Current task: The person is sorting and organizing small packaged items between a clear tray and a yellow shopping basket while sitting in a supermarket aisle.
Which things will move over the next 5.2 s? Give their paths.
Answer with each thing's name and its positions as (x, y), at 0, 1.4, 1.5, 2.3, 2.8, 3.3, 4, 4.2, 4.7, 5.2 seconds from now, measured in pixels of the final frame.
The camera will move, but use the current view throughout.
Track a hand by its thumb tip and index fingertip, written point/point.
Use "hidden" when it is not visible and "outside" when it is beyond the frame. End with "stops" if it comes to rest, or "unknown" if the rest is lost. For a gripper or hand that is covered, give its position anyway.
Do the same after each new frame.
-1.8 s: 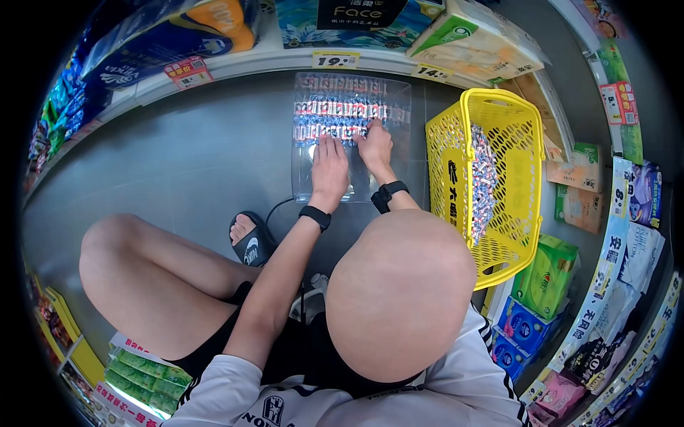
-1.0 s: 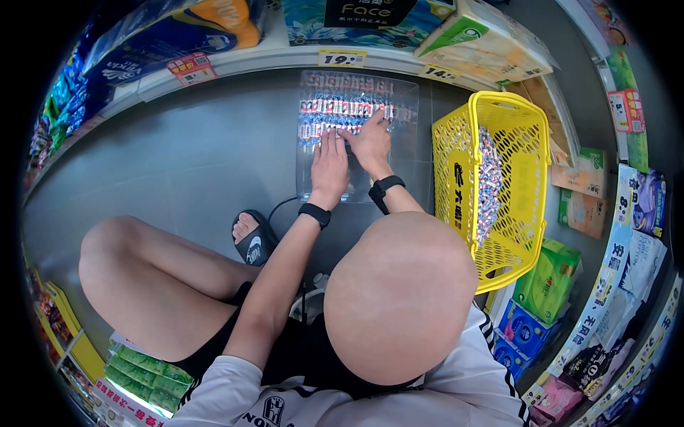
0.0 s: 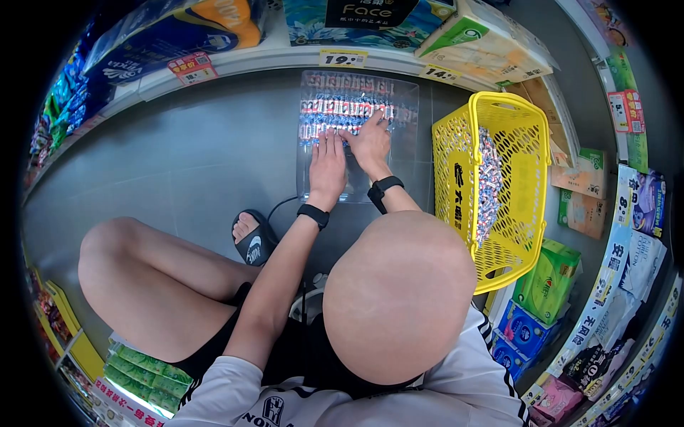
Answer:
left hand: (336, 162)/(336, 132) (336, 161)/(334, 132) (337, 162)/(337, 132) (455, 179)/(452, 170) (508, 209)/(514, 206) (498, 207)/(491, 198) (478, 201)/(475, 196) (479, 200)/(476, 197) (485, 200)/(479, 194) (494, 187)/(494, 179)
right hand: (344, 132)/(379, 113) (366, 136)/(386, 117) (371, 139)/(389, 119) (469, 163)/(470, 159) (499, 199)/(501, 193) (477, 201)/(479, 202) (464, 207)/(470, 202) (461, 201)/(468, 199) (470, 207)/(470, 201) (481, 198)/(486, 189)

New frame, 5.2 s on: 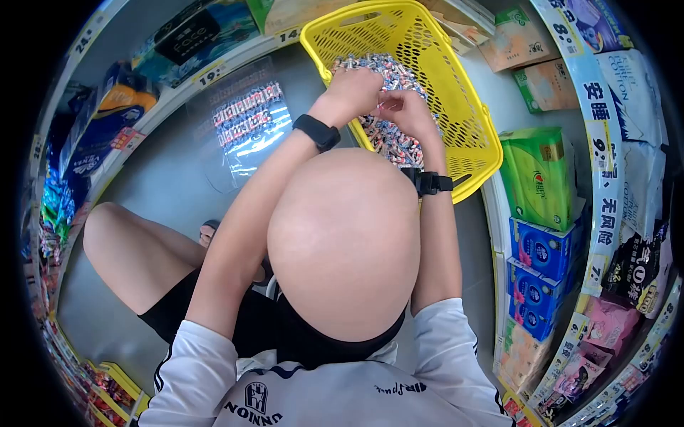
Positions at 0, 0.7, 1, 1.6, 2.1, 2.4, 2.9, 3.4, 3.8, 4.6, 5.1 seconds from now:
small blue, white and red wrapped candy: (382, 105) (287, 105) (270, 129) (256, 134) (260, 114) stops
left hand: (372, 93)/(370, 86) (283, 107)/(278, 107) (268, 129)/(264, 127) (259, 138)/(255, 130) (260, 136)/(250, 113) (262, 141)/(253, 114) (262, 141)/(256, 113) (265, 142)/(262, 116) stops
right hand: (370, 111)/(377, 101) (284, 114)/(287, 98) (276, 133)/(274, 121) (259, 142)/(260, 132) (262, 114)/(268, 113) (267, 114)/(272, 115) (266, 112)/(271, 109) (265, 112)/(271, 109) (268, 115)/(273, 115) (266, 114)/(271, 110) (264, 115)/(271, 110)

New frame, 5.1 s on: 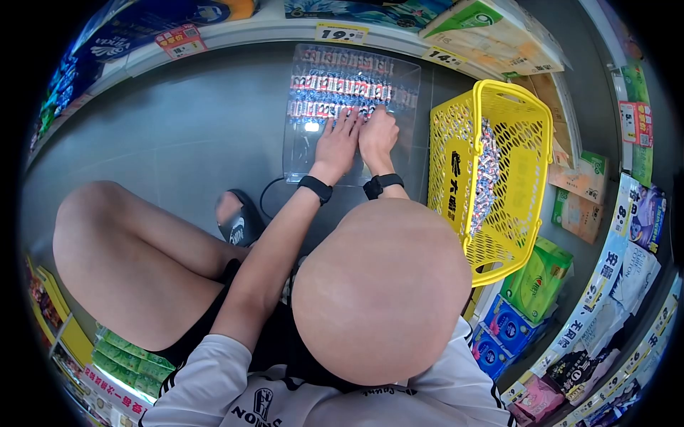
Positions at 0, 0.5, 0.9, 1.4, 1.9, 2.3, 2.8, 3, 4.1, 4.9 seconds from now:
right hand: (368, 115)/(377, 114) (370, 118)/(378, 114) (369, 118)/(376, 110) (368, 118)/(372, 110) (369, 117)/(371, 115) (367, 118)/(370, 115) (372, 116)/(369, 108) (391, 121)/(388, 113) (501, 202)/(499, 194) (469, 205)/(473, 201)

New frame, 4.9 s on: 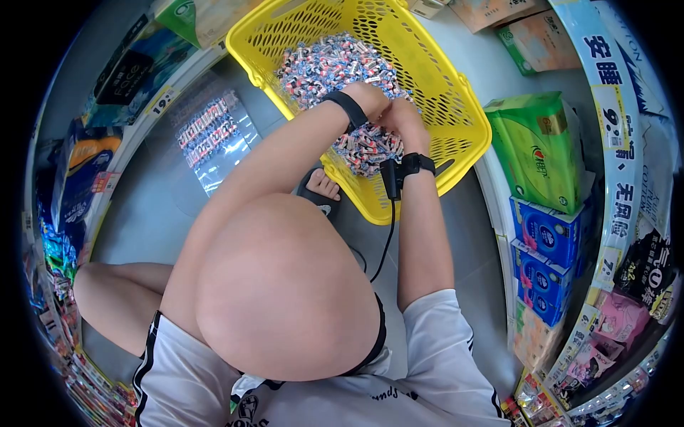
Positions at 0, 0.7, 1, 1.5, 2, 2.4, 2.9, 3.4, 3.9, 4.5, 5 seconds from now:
small blue, white and red wrapped candy: hidden (389, 101) (395, 95) (375, 79) (290, 64) (240, 112) (233, 131) (233, 129) (237, 124) stops
left hand: (372, 112)/(375, 109) (373, 113)/(372, 109) (377, 104)/(375, 100) (335, 87)/(345, 80) (243, 97)/(247, 84) (209, 133)/(206, 127) (216, 149)/(215, 148) (221, 144)/(221, 134) (223, 150)/(208, 128) (232, 153)/(222, 131) (234, 154)/(225, 130)
right hand: (378, 123)/(386, 114) (378, 115)/(383, 105) (384, 103)/(381, 94) (350, 92)/(357, 82) (267, 89)/(268, 77) (222, 126)/(218, 118) (217, 140)/(218, 131) (216, 133)/(215, 123) (223, 123)/(228, 118) (223, 128)/(229, 126) (221, 128)/(226, 122)

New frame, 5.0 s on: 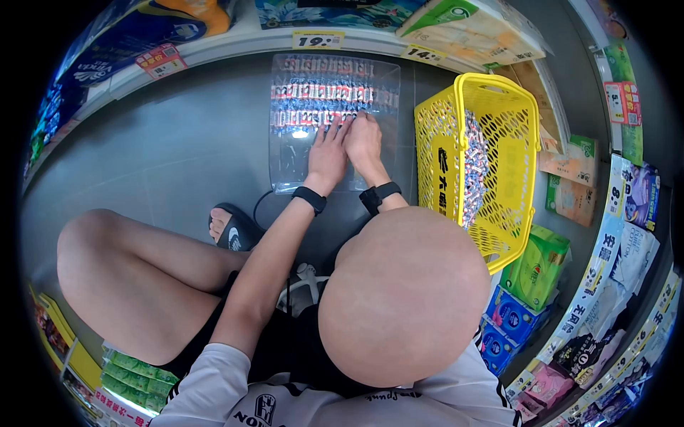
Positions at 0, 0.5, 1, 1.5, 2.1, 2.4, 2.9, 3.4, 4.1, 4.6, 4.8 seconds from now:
right hand: (354, 119)/(359, 116) (352, 121)/(360, 114) (353, 124)/(360, 119) (353, 126)/(359, 121) (353, 124)/(359, 115) (356, 126)/(361, 112) (366, 124)/(367, 114) (388, 151)/(387, 146) (465, 167)/(463, 160) (489, 187)/(489, 180) (477, 191)/(477, 185)

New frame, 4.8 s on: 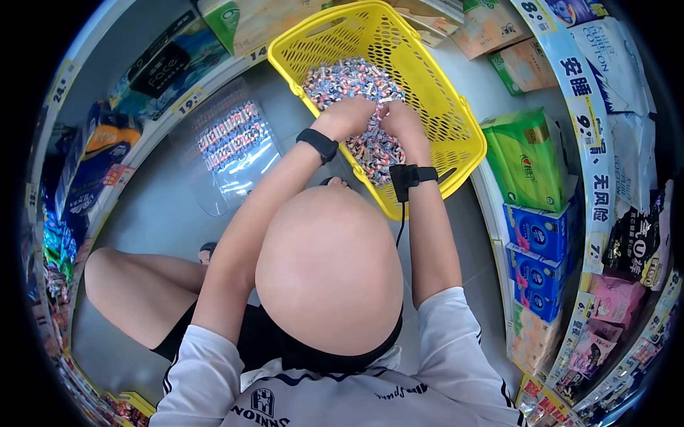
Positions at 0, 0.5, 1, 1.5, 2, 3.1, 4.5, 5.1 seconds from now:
small blue, white and red wrapped candy: hidden hidden hidden hidden hidden (343, 107) (250, 122) (254, 120)
left hand: (356, 117)/(362, 114) (360, 140)/(367, 137) (359, 139)/(364, 137) (360, 150)/(367, 144) (369, 149)/(374, 145) (338, 101)/(330, 96) (252, 126)/(254, 119) (249, 117)/(255, 112)
right hand: (384, 119)/(383, 114) (383, 156)/(386, 145) (385, 156)/(386, 148) (389, 165)/(391, 153) (388, 162)/(393, 149) (347, 114)/(348, 102) (250, 136)/(250, 135) (255, 130)/(254, 122)

